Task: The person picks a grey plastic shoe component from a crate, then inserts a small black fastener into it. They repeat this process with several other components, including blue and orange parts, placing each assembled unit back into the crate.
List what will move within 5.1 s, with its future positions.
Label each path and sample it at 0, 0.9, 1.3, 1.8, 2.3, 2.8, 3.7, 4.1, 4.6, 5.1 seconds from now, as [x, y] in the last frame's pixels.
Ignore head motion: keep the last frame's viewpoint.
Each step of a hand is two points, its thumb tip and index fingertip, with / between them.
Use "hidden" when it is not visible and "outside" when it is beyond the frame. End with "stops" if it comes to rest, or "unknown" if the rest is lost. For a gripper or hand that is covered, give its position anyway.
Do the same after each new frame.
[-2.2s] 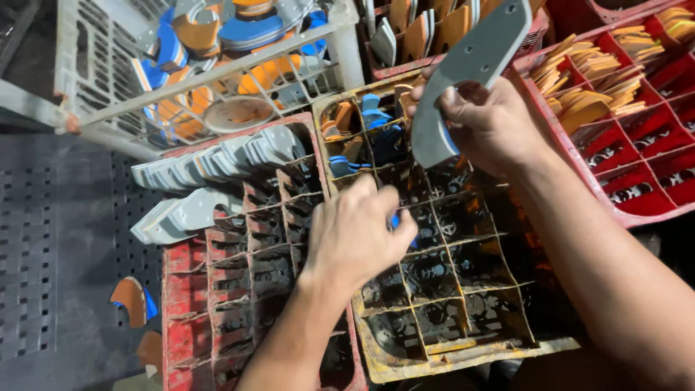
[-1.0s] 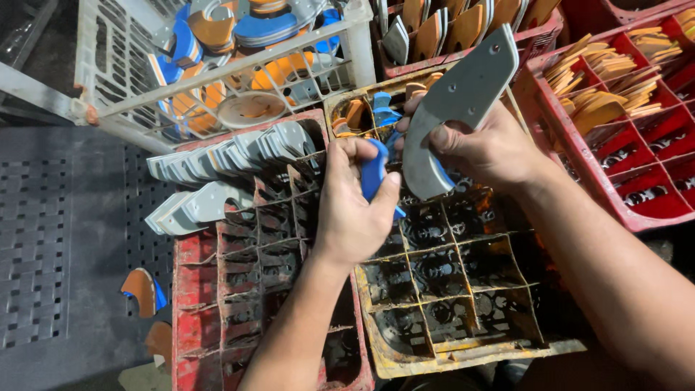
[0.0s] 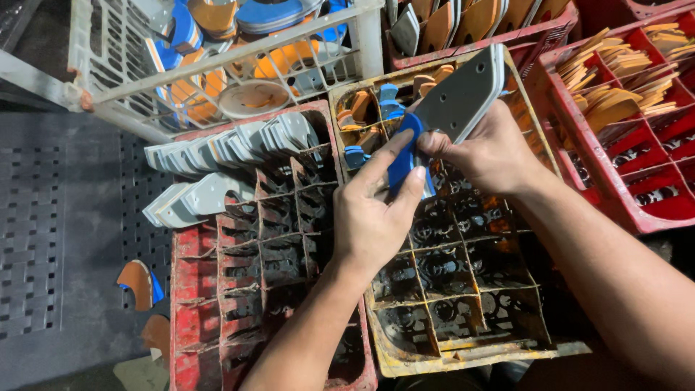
grey curved plate stack with holes: [451, 109] [442, 106] [441, 100] [440, 104] [433, 110] [426, 104] [425, 110] [428, 111] [475, 162] [480, 231]
blue curved plastic piece: [405, 154] [405, 155] [408, 153] [409, 157] [410, 161] [391, 154] [406, 160] [409, 162] [434, 214] [451, 258]
left hand: [420, 172]/[408, 133] [418, 176]/[407, 130] [419, 177]/[408, 129] [419, 178]/[410, 134] [414, 181]/[408, 137] [414, 181]/[393, 143] [407, 174]/[401, 165] [405, 169]/[401, 162] [429, 190]/[452, 223] [468, 223]/[478, 234]
right hand: [420, 143]/[415, 117] [417, 143]/[413, 128] [416, 141]/[414, 122] [415, 146]/[414, 124] [423, 146]/[413, 121] [436, 136]/[421, 110] [427, 145]/[409, 120] [419, 150]/[410, 125] [509, 127]/[452, 166] [537, 167]/[473, 216]

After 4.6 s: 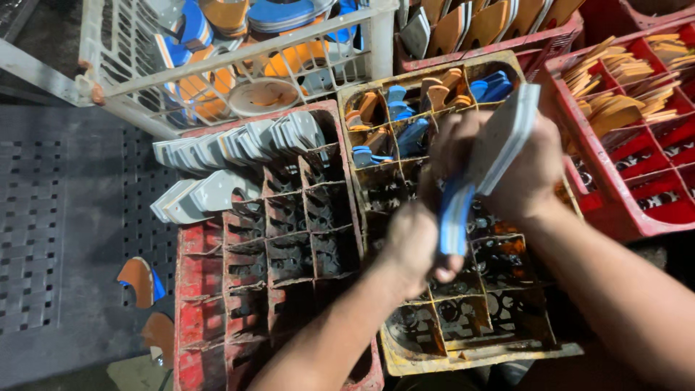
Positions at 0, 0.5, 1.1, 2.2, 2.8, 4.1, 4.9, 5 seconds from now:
grey curved plate stack with holes: [489, 161] [494, 229] hidden [265, 38] stops
blue curved plastic piece: [446, 212] [463, 256] [355, 56] [206, 51] stops
grey curved plate stack with holes: [307, 130] [307, 130] [307, 130] [309, 123] [445, 152] [376, 140] [395, 145] [397, 145]
blue curved plastic piece: hidden hidden hidden hidden hidden [430, 150] [419, 183] [419, 183]
left hand: [439, 189]/[461, 222] [476, 222]/[486, 234] [404, 155]/[420, 164] [457, 199]/[450, 196] [431, 192]/[437, 171] [390, 165]/[411, 162] [404, 175]/[410, 161] [405, 176]/[411, 159]
right hand: [525, 127]/[465, 165] [556, 165]/[485, 214] [382, 101]/[390, 90] [331, 122]/[309, 104] [457, 133]/[461, 86] [444, 148]/[428, 118] [426, 176]/[412, 140] [426, 175]/[411, 140]

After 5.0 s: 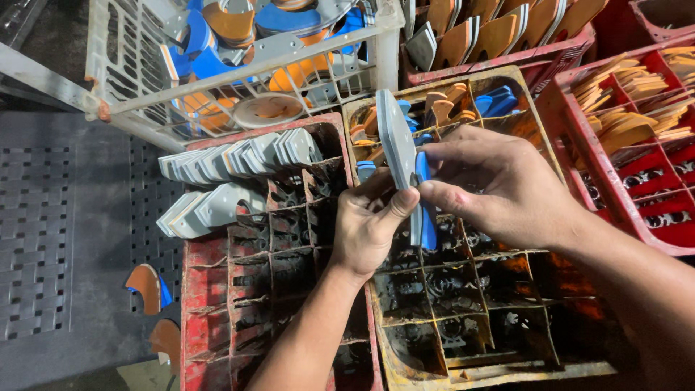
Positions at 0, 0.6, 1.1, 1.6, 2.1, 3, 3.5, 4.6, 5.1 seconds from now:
grey curved plate stack with holes: [405, 161] [407, 158] [412, 150] [413, 145] [414, 147] [423, 130] [434, 149] [439, 117] [435, 124]
blue curved plastic piece: [427, 201] [428, 202] [432, 191] [433, 189] [434, 191] [439, 191] [444, 207] [441, 182] [445, 191]
left hand: [412, 194]/[419, 174] [414, 196]/[426, 184] [427, 199]/[440, 179] [425, 200]/[438, 179] [428, 203]/[441, 181] [430, 209]/[428, 197] [448, 259]/[440, 230] [443, 218]/[414, 217] [453, 222]/[432, 227]
right hand: [434, 195]/[419, 156] [434, 195]/[422, 159] [432, 183]/[426, 154] [432, 181]/[428, 150] [432, 182]/[427, 154] [445, 173]/[454, 167] [453, 185]/[460, 178] [456, 161]/[445, 151] [447, 153]/[430, 150]

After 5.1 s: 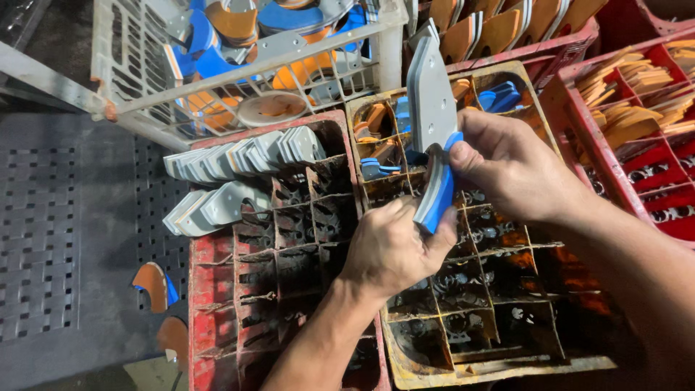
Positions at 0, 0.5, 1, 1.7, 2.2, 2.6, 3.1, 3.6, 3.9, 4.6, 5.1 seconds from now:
grey curved plate stack with holes: [434, 119] [501, 86] [573, 50] [546, 87] [458, 150] [495, 112] [486, 114] [477, 112] [471, 114] [433, 115] [432, 112]
blue curved plastic piece: [444, 187] [486, 150] [533, 134] [529, 169] [466, 222] [467, 189] [463, 191] [460, 191] [455, 189] [438, 163] [430, 163]
blue curved plastic piece: hidden [417, 147] [424, 123] [446, 158] [430, 208] [438, 155] [438, 157] [439, 155] [437, 156] [416, 165] [406, 167]
left hand: [452, 217]/[432, 222] [417, 192]/[390, 190] [417, 144]/[437, 119] [420, 153]/[418, 144] [432, 164]/[418, 143] [450, 176]/[433, 143] [448, 177]/[432, 152] [446, 177]/[436, 153] [441, 175]/[437, 156] [430, 189]/[416, 143] [418, 187]/[393, 147]
right hand: [447, 148]/[430, 146] [481, 125]/[473, 107] [543, 80]/[526, 54] [512, 124]/[492, 95] [444, 192]/[424, 178] [458, 154]/[447, 121] [449, 157]/[444, 131] [451, 154]/[445, 139] [445, 156]/[443, 139] [442, 157]/[445, 128] [434, 152]/[430, 126]

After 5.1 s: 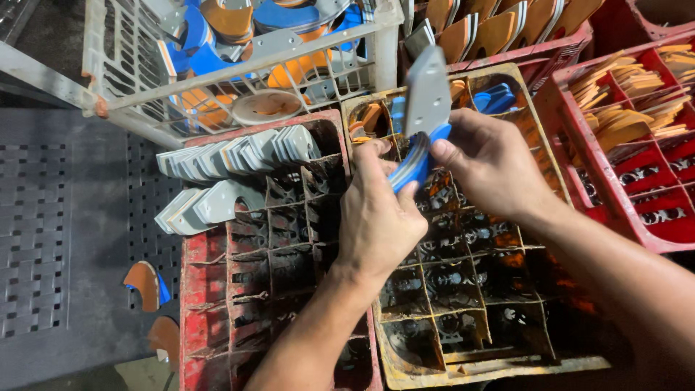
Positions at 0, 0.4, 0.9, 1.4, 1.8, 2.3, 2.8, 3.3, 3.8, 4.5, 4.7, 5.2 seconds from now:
grey curved plate stack with holes: [427, 111] [488, 125] [471, 123] [434, 119] [436, 120] [440, 123] [500, 168] [468, 230] [469, 133] [459, 128] [457, 132] [441, 112]
blue curved plastic piece: [425, 163] [457, 198] [455, 202] [444, 172] [447, 174] [450, 175] [495, 229] [468, 274] [484, 186] [466, 179] [467, 185] [442, 175]
blue curved plastic piece: [400, 166] [441, 158] [436, 162] [426, 170] [429, 172] [432, 175] [478, 215] [451, 257] [448, 225] [443, 176] stops
left hand: [412, 187]/[387, 146] [448, 182]/[432, 166] [448, 191]/[453, 183] [437, 178]/[444, 184] [437, 179]/[446, 189] [440, 181]/[451, 190] [485, 214]/[495, 224] [436, 200]/[472, 236] [464, 189]/[472, 173] [475, 227]/[460, 206] [476, 236]/[459, 209] [470, 211]/[442, 184]
right hand: [428, 152]/[425, 126] [445, 151]/[436, 135] [437, 156]/[428, 152] [438, 229]/[425, 113] [446, 227]/[430, 118] [444, 229]/[431, 121] [560, 80]/[487, 168] [524, 149]/[460, 210] [531, 63]/[471, 127] [474, 153]/[483, 143] [473, 159]/[482, 151] [462, 163]/[468, 141]

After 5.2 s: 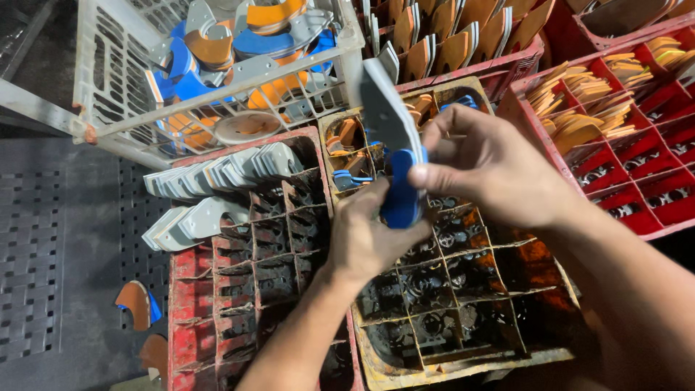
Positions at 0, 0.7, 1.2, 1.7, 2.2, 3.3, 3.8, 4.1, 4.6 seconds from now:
grey curved plate stack with holes: [397, 133] [414, 115] [476, 130] [453, 157] [468, 142] [440, 236] [385, 60] hidden hidden
blue curved plastic piece: [403, 190] [417, 185] [418, 202] [419, 218] [439, 220] [444, 289] hidden hidden hidden
blue curved plastic piece: [401, 194] [396, 191] [412, 169] [403, 182] [414, 191] [426, 276] [360, 113] hidden hidden
left hand: [431, 222]/[407, 198] [424, 214]/[412, 214] [431, 221]/[392, 208] [413, 203]/[417, 208] [409, 205]/[424, 185] [427, 225]/[456, 251] [404, 197]/[407, 200] [405, 200]/[401, 216] [410, 216]/[403, 196]
right hand: [416, 178]/[422, 158] [427, 163]/[406, 136] [425, 163]/[411, 138] [403, 185]/[397, 157] [420, 189]/[397, 155] [461, 152]/[444, 215] [369, 58]/[375, 48] unknown

